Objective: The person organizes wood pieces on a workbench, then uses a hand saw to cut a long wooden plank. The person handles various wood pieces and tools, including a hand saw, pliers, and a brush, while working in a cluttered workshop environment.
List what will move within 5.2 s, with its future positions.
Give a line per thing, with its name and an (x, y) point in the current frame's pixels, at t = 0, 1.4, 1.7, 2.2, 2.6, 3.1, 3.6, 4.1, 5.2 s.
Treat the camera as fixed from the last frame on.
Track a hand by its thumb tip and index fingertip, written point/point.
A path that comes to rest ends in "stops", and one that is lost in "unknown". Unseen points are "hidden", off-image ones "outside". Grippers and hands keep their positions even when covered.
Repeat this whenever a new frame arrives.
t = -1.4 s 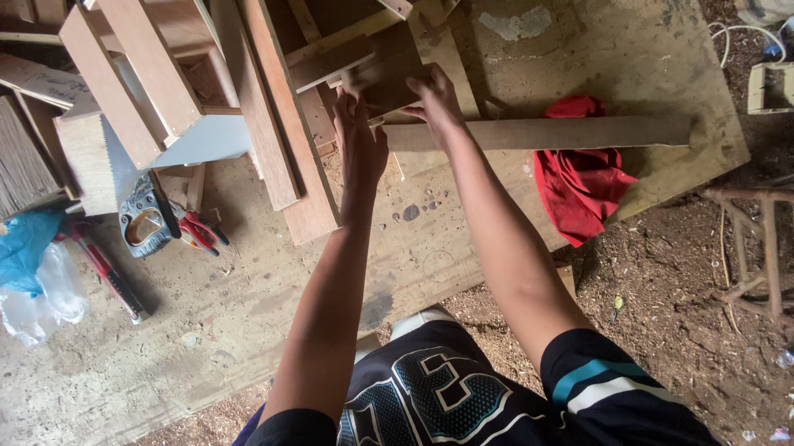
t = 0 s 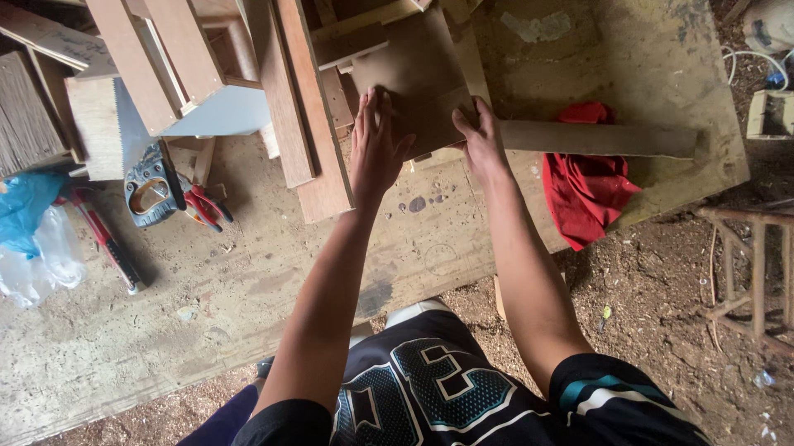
plywood assembly with a pale wooden rail: (409, 84) (421, 90) (421, 111) (434, 169) (443, 240) (413, 301) (349, 288) (240, 333) (217, 306)
left hand: (413, 136)/(382, 91) (412, 149)/(394, 146) (414, 176)/(395, 166) (419, 214)/(398, 196) (408, 262)/(401, 240) (371, 340)/(377, 325) (321, 337)/(324, 323) (217, 365)/(224, 333) (184, 327)/(192, 306)
right hand: (456, 113)/(468, 94) (484, 114)/(503, 94) (488, 149)/(506, 131) (495, 216)/(511, 193) (515, 279)/(528, 254) (497, 324)/(494, 294) (425, 291)/(436, 253) (308, 338)/(305, 328) (294, 328)/(257, 342)

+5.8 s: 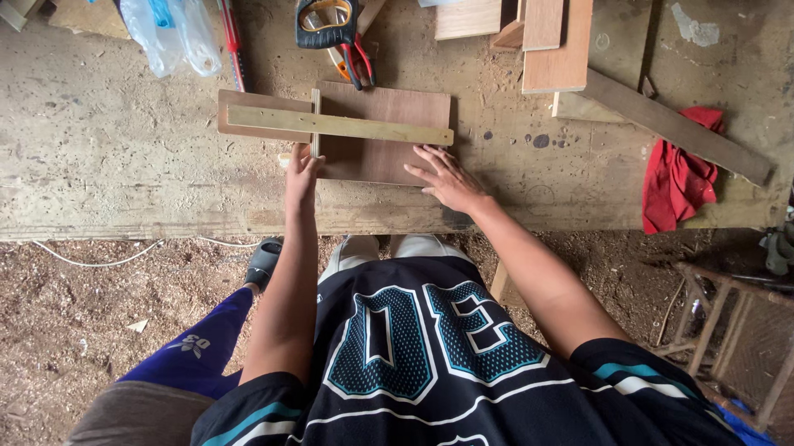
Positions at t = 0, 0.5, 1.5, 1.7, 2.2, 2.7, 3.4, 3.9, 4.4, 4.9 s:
plywood assembly with a pale wooden rail: (366, 131) (365, 127) (374, 119) (374, 120) (374, 119) (368, 128) (363, 128) (375, 123) (376, 118) (364, 106)
hand saw with black and orange handle: (328, 15) (328, 15) (328, 15) (328, 15) (328, 15) (328, 15) (374, 10) (403, 22) (400, 22) outside
left hand: (319, 156)/(306, 136) (301, 148)/(292, 139) (276, 170)/(251, 151) (286, 165)/(262, 149) (290, 172)/(264, 155) (283, 169)/(261, 149) (287, 168)/(277, 140) (314, 167)/(305, 141) (304, 153)/(298, 141) (287, 150)/(282, 144)
right hand: (423, 191)/(403, 166) (422, 190)/(404, 163) (465, 140)/(431, 126) (462, 141)/(432, 127) (453, 137)/(433, 121) (372, 56)/(380, 40) (386, 22)/(386, 18) (419, 49)/(420, 48) (418, 38)/(417, 37) (415, 35)/(411, 31)

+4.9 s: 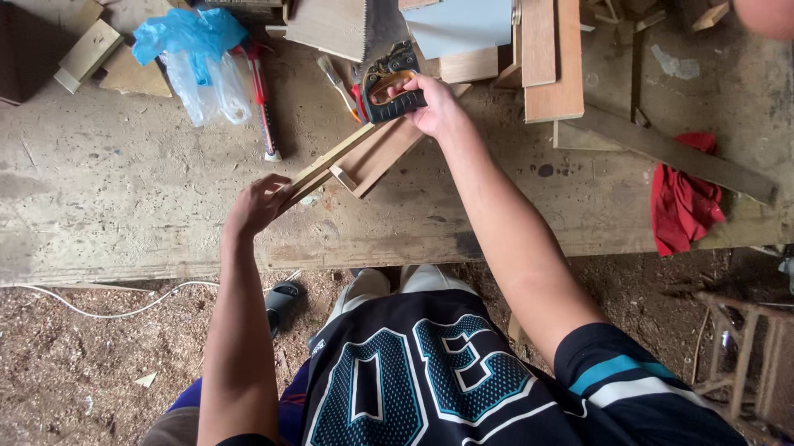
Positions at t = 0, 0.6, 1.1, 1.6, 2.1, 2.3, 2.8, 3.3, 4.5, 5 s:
plywood assembly with a pale wooden rail: (362, 149) (366, 148) (380, 163) (359, 171) (368, 156) (364, 160) stops
hand saw with black and orange handle: (390, 50) (388, 41) (381, 44) (373, 70) (408, 94) (413, 105) (416, 108) (399, 96) (267, 93) (268, 113)
small square plywood panel: (328, 25) (328, 25) (328, 25) (328, 25) (328, 25) (328, 25) (328, 25) (328, 25) (326, 0) (331, 27)
left hand: (291, 190)/(287, 184) (292, 191)/(292, 185) (298, 190)/(296, 181) (300, 197)/(297, 182) (295, 198)/(292, 174) (295, 201)/(290, 179) (298, 194)/(284, 152) (370, 144)/(360, 131) (312, 206)/(306, 190) (312, 219)/(305, 204)
right hand: (407, 87)/(403, 83) (403, 83)/(404, 82) (392, 102)/(391, 103) (397, 141)/(396, 139) (447, 170)/(447, 168) (456, 178)/(455, 176) (451, 181)/(451, 179) (433, 176)/(433, 174) (356, 48)/(372, 49) (371, 80)/(389, 64)

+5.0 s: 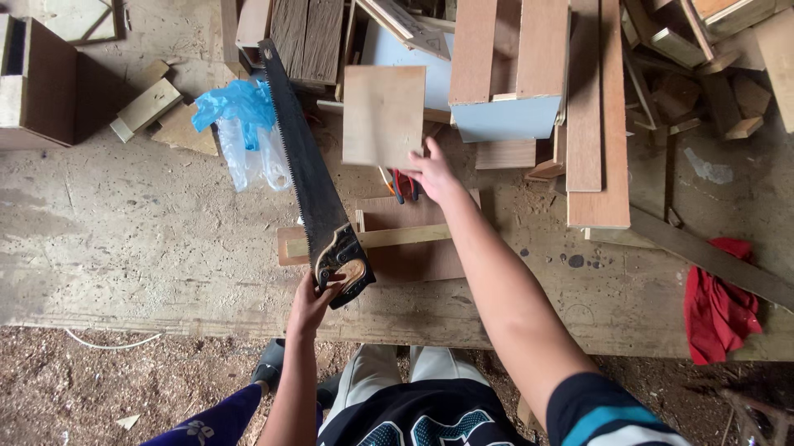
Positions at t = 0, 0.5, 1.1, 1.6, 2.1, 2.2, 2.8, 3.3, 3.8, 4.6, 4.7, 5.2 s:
plywood assembly with a pale wooden rail: (397, 237) (397, 237) (412, 228) (470, 244) (537, 251) (532, 247) (540, 256) stops
hand saw with black and orange handle: (311, 183) (321, 172) (325, 198) (324, 202) (338, 201) (335, 202) (342, 204) (364, 190) (416, 211) (430, 214) stops
small square plywood panel: (383, 116) (393, 220) (387, 260) (387, 260) (387, 260) (387, 260) (387, 260) (387, 260) (358, 248) (342, 238) (341, 237) (354, 238)
left hand: (337, 284)/(332, 267) (346, 281)/(340, 256) (337, 290)/(333, 272) (333, 290)/(330, 271) (347, 287)/(341, 272) (345, 286)/(340, 271) (350, 286)/(344, 271) (347, 260)/(349, 252) (339, 257)/(299, 233) (321, 268)/(308, 264) (326, 268)/(310, 262) (339, 274)/(330, 279)
right hand: (410, 154)/(427, 139) (421, 228)/(418, 206) (424, 246)/(413, 217) (481, 256)/(482, 241) (548, 267)/(558, 254) (546, 268)/(565, 245) (363, 273)/(373, 257) (396, 262)/(396, 251) (447, 277)/(446, 269) (458, 283)/(458, 275) (459, 282)/(459, 273) (462, 279)/(462, 266)

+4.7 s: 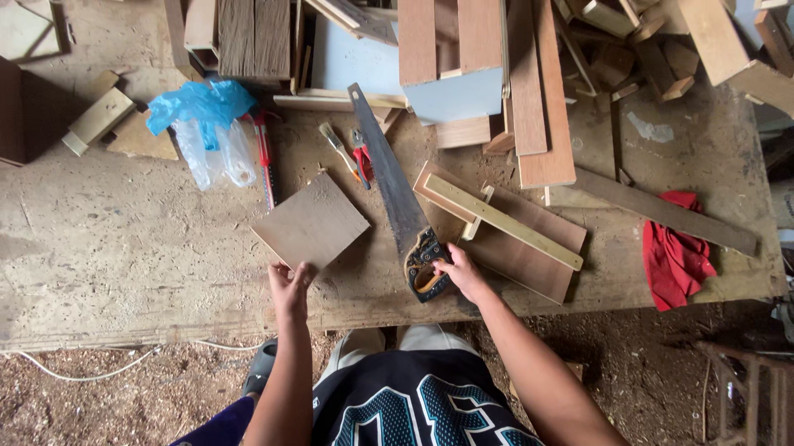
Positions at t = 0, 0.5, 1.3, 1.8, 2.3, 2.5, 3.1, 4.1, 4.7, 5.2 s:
hand saw with black and orange handle: (398, 198) (398, 199) (407, 220) (414, 210) (415, 198) (423, 192) stops
small square plywood panel: (311, 227) (328, 229) (347, 225) stops
long narrow plywood strip: (525, 68) (525, 68) (525, 68) (525, 68) (525, 68) (525, 68) (541, 25) (605, 43) (427, 91) (347, 160)
left hand: (303, 263)/(287, 260) (317, 269)/(310, 275) (400, 285)/(387, 278) (399, 266)/(386, 256) (394, 252)/(383, 243) (393, 251)/(384, 243) (397, 253)/(387, 245) (387, 255)/(382, 246) (434, 186)/(436, 172) (369, 223)/(364, 216)
right hand: (435, 262)/(434, 253) (438, 259)/(437, 247) (429, 287)/(425, 274) (429, 266)/(438, 250) (449, 260)/(445, 252) (546, 188)/(542, 186) (499, 116)/(547, 63) (611, 111)/(582, 107) (435, 235)/(459, 197) (379, 268)/(387, 238)

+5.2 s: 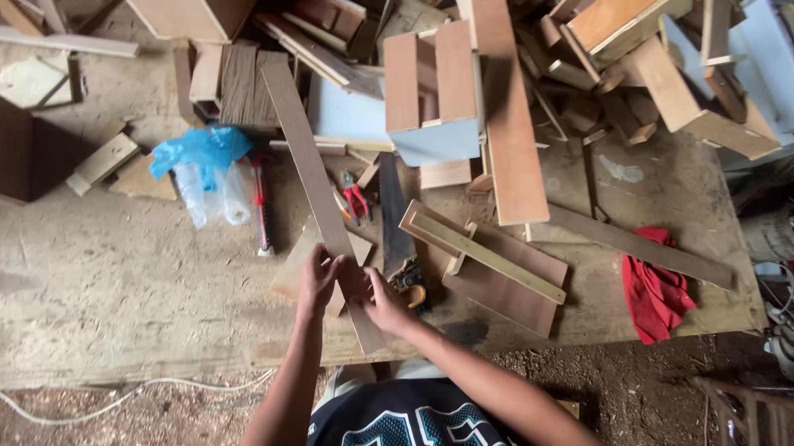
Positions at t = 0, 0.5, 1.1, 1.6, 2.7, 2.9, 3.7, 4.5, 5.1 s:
small square plywood panel: (304, 266) (304, 266) (334, 255) (343, 258) (335, 267) (334, 267) (319, 255) (328, 250) (351, 251)
long narrow plywood strip: (320, 196) (301, 233) (303, 261) (302, 265) (296, 258) (296, 258) (286, 266) (286, 266) (295, 265)
left hand: (344, 256)/(339, 249) (314, 276)/(306, 273) (300, 296)/(293, 289) (296, 303)/(293, 299) (305, 307)/(279, 289) (304, 306)/(281, 288) (302, 285)/(298, 277) (351, 294)/(341, 271) (309, 295)/(278, 282)
right hand: (352, 301)/(360, 270) (342, 301)/(346, 287) (344, 258)/(371, 256) (365, 253)/(372, 250) (373, 259)/(378, 254) (368, 260)/(376, 250) (363, 257)/(374, 239) (344, 261)/(344, 257) (376, 252)/(381, 255)

